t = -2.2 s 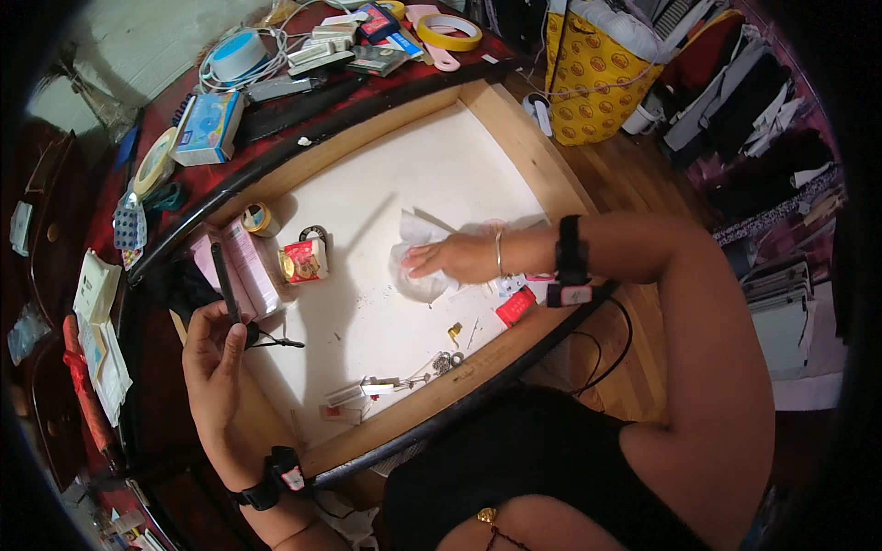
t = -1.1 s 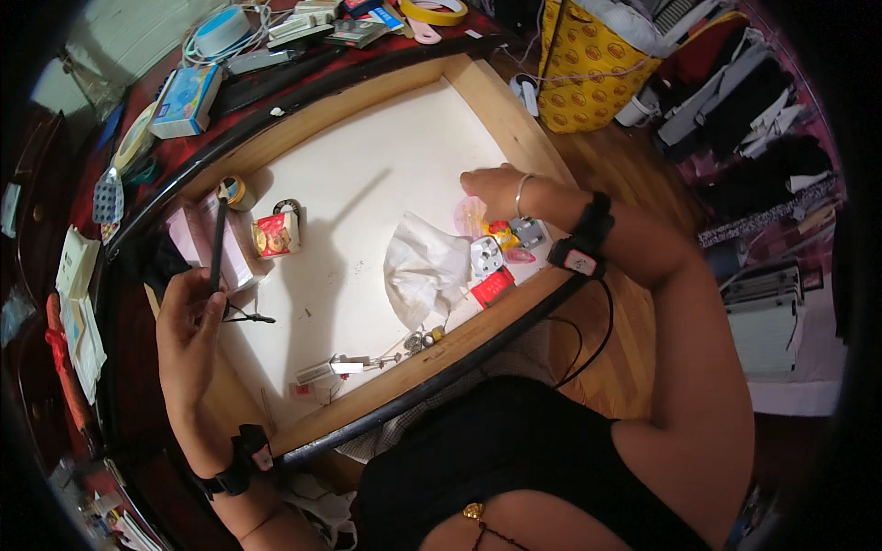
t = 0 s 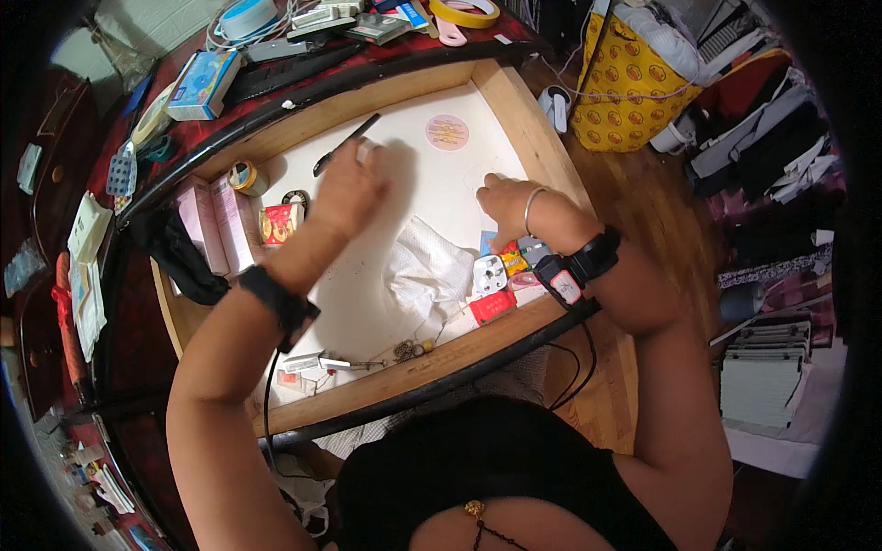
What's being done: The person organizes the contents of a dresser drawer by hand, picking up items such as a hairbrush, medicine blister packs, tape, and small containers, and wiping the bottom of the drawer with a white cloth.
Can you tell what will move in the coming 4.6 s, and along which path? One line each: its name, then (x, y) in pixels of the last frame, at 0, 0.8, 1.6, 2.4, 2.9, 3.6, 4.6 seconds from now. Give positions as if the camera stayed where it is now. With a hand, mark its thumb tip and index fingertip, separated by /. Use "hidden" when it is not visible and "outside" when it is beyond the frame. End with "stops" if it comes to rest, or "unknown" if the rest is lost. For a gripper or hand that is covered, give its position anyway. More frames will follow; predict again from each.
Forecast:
white wiping cloth: (430, 269) (406, 263) (405, 302) stops
blue card with red lettering: (488, 242) (498, 263) (401, 254) (432, 113) stops
silver capsule blister pack: (535, 251) (535, 251) (535, 251) (535, 251) (519, 250) (402, 119) (402, 119)
yellow and red sachet: (513, 258) (513, 258) (513, 258) (513, 258) (523, 240) (404, 150) (404, 150)
small pink clip: (524, 281) (524, 281) (524, 281) (524, 281) (524, 281) (524, 281) (361, 286)
left hand: (388, 189)/(380, 154) (419, 327)/(428, 299) (384, 273)/(387, 272) (290, 303)/(295, 282) (284, 311)/(290, 286) (279, 306)/(282, 282) (358, 328)/(364, 271)
right hand: (498, 240)/(488, 205) (500, 250)/(496, 248) (408, 239)/(402, 227) (512, 202)/(498, 172) (554, 249)/(529, 225) (445, 204)/(448, 189) (363, 309)/(360, 283)

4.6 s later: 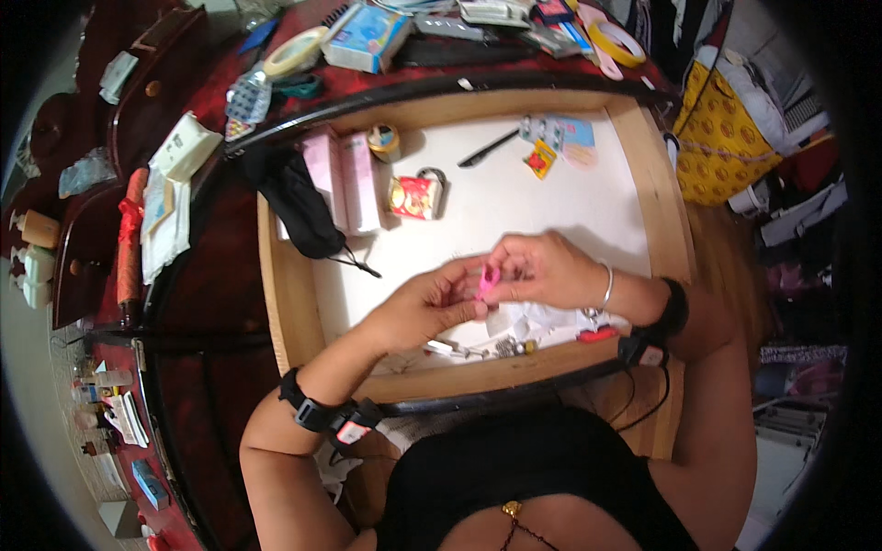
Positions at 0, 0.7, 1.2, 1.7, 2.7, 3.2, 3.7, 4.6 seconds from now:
small pink clip: (487, 282) (305, 459) hidden hidden hidden (314, 508) (338, 448) hidden
clear plastic container: hidden hidden hidden hidden hidden (282, 515) (317, 449) outside
left hand: (487, 322)/(500, 269) (277, 470)/(283, 471) (303, 487)/(311, 491) (304, 473)/(310, 477) (283, 491)/(283, 492) (288, 523)/(277, 508) (332, 469)/(314, 420) outside/(124, 541)
right hand: (495, 305)/(492, 280) (548, 171)/(533, 169) (476, 212)/(464, 207) (512, 232)/(499, 219) (541, 232)/(514, 232) (485, 266)/(464, 198) (342, 474)/(299, 423) (401, 387)/(343, 370)

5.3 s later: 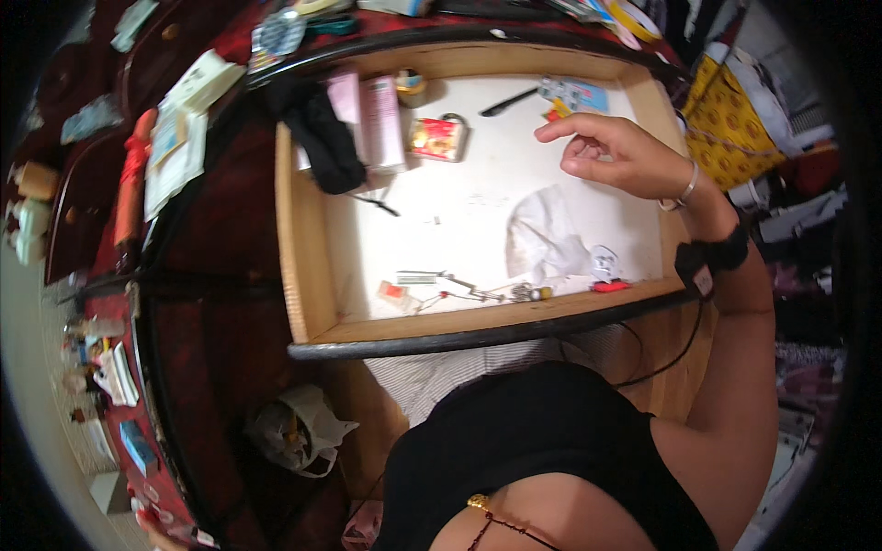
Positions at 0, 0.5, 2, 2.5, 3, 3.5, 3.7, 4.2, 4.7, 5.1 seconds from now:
white wiping cloth: (544, 237) (537, 231) (433, 173) (381, 193) (358, 207) (347, 293) (350, 315) (350, 306) (419, 288) (442, 310)
small pink clip: hidden hidden hidden (340, 345) (336, 352) (304, 365) (305, 364) (308, 360) (309, 369) (309, 368)
left hand: (140, 511)/(138, 501) (201, 382)/(209, 371) (350, 313)/(350, 313) (353, 312)/(350, 313) (351, 319)/(348, 318) (309, 338)/(316, 334) (311, 335)/(315, 334) (312, 331)/(318, 329) (312, 338)/(318, 339) (314, 338)/(318, 338)
right hand: (572, 167)/(549, 145) (535, 257)/(518, 236) (449, 177)/(435, 166) (396, 195)/(395, 191) (395, 207)/(362, 207) (374, 304)/(367, 305) (366, 314)/(355, 317) (364, 287)/(348, 302) (420, 269)/(424, 279) (452, 298)/(448, 313)

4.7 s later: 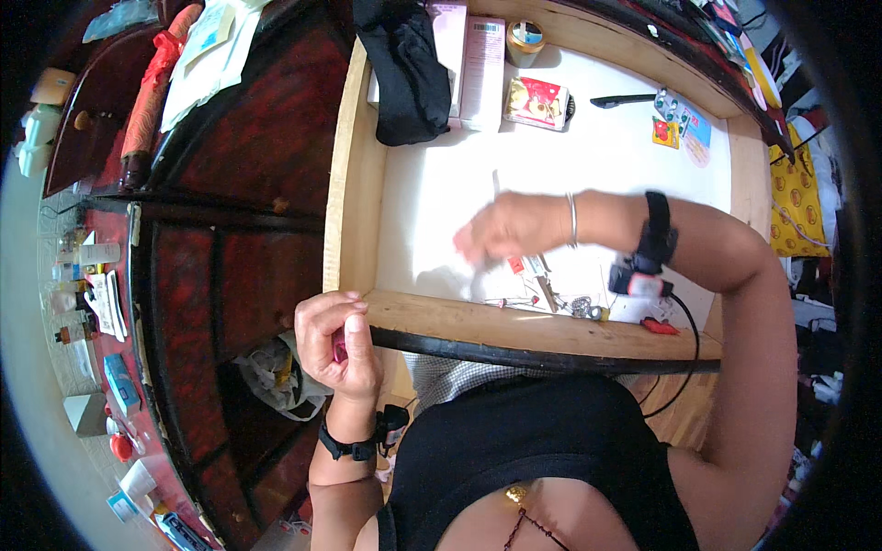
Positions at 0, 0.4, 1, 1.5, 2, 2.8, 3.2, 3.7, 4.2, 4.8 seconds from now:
white wiping cloth: (480, 271) (494, 300) (431, 291) (483, 260) (544, 310) (597, 287) (548, 273) stops
small clear case with red label: (515, 264) (515, 264) (515, 264) (515, 264) (515, 264) (515, 264) (515, 264) (625, 279) (643, 243) (665, 242)
left hand: (352, 311)/(358, 312) (354, 314)/(358, 312) (355, 307)/(359, 305) (356, 305)/(358, 306) (357, 309)/(360, 312) (544, 314)/(578, 306) (517, 306)/(533, 285) (533, 314)/(556, 269) (544, 312)/(551, 275) (655, 251)/(636, 252)
right hand: (487, 251)/(488, 262) (510, 291)/(500, 305) (468, 294)/(434, 298) (511, 257)/(482, 272) (574, 301)/(542, 313) (636, 293)/(634, 287) (610, 277)/(597, 269) (625, 271)/(623, 269) (654, 243)/(644, 227) (659, 257)/(647, 231)

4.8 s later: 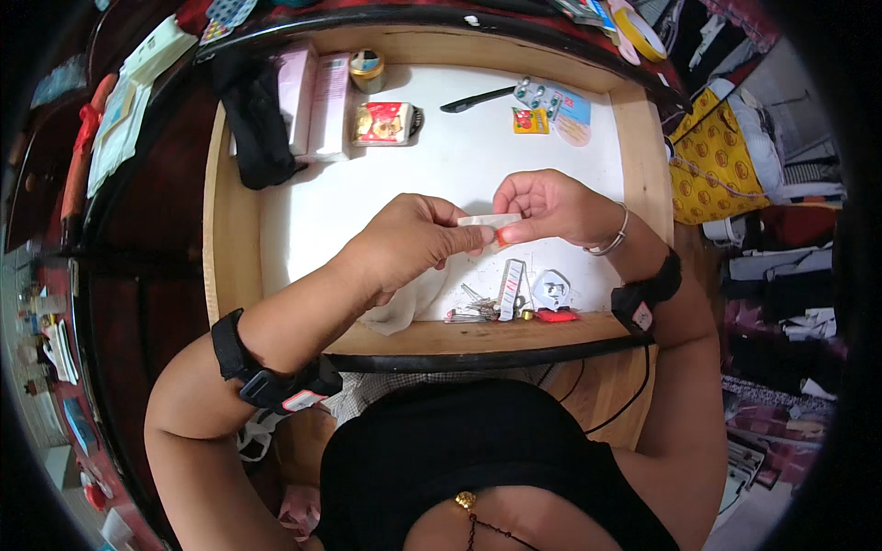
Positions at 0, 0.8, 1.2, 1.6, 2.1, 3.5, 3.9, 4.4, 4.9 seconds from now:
small clear case with red label: (489, 223) (349, 131) (300, 185) (303, 187) stops
small white carton: (510, 289) (510, 289) (510, 289) (510, 289) (489, 285) (487, 280) (489, 284) (475, 277) (435, 255)
slim white stick with black end: hidden hidden hidden hidden hidden (495, 247) (506, 240) (525, 226) (559, 201)
left hand: (494, 236)/(481, 242) (339, 143)/(339, 150) (291, 192)/(286, 199) (290, 199)/(283, 200) (254, 258)/(252, 237) (259, 278)/(252, 257) (260, 274)/(253, 252) (452, 306)/(429, 230) (432, 282)/(417, 256)
right hand: (512, 242)/(498, 219) (511, 201)/(493, 185) (544, 283)/(537, 269) (535, 309)/(546, 304) (528, 300)/(531, 294) (497, 246)/(500, 235) (510, 277)/(500, 268) (482, 303)/(465, 265) (567, 176)/(496, 171)

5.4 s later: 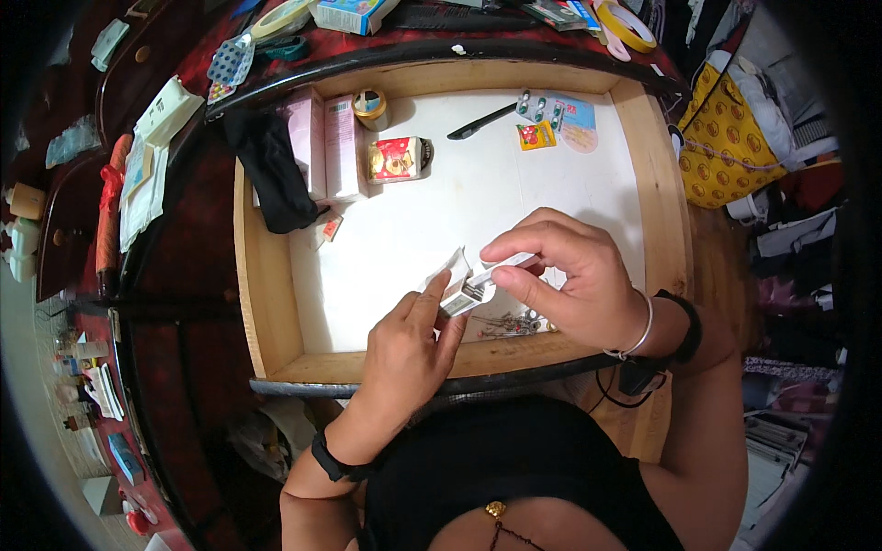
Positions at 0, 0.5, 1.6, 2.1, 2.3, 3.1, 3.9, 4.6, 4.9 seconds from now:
small white carton: (463, 296) (464, 284) (459, 295) (458, 289) (458, 288) (466, 281) (417, 26) stops
slim white stick with black end: (502, 269) (483, 263) hidden hidden hidden hidden hidden hidden hidden
round white cartoon-face gadget: (587, 293) (587, 293) (587, 293) (587, 293) (587, 293) (587, 293) (587, 293) (579, 200) (505, 141)
left hand: (457, 319)/(443, 270) (457, 310)/(442, 266) (469, 317)/(461, 291) (464, 312)/(450, 293) (460, 309)/(447, 288) (472, 312)/(448, 282) (377, 326)/(369, 300) (376, 336)/(370, 312) (381, 333)/(379, 313)
right hand: (505, 275)/(490, 245) (489, 294)/(470, 233) (498, 288)/(467, 270) (490, 283)/(470, 263) (489, 275)/(486, 261) (489, 282)/(471, 250) (499, 133)/(498, 122) (577, 226)/(563, 195) (507, 159)/(499, 128)

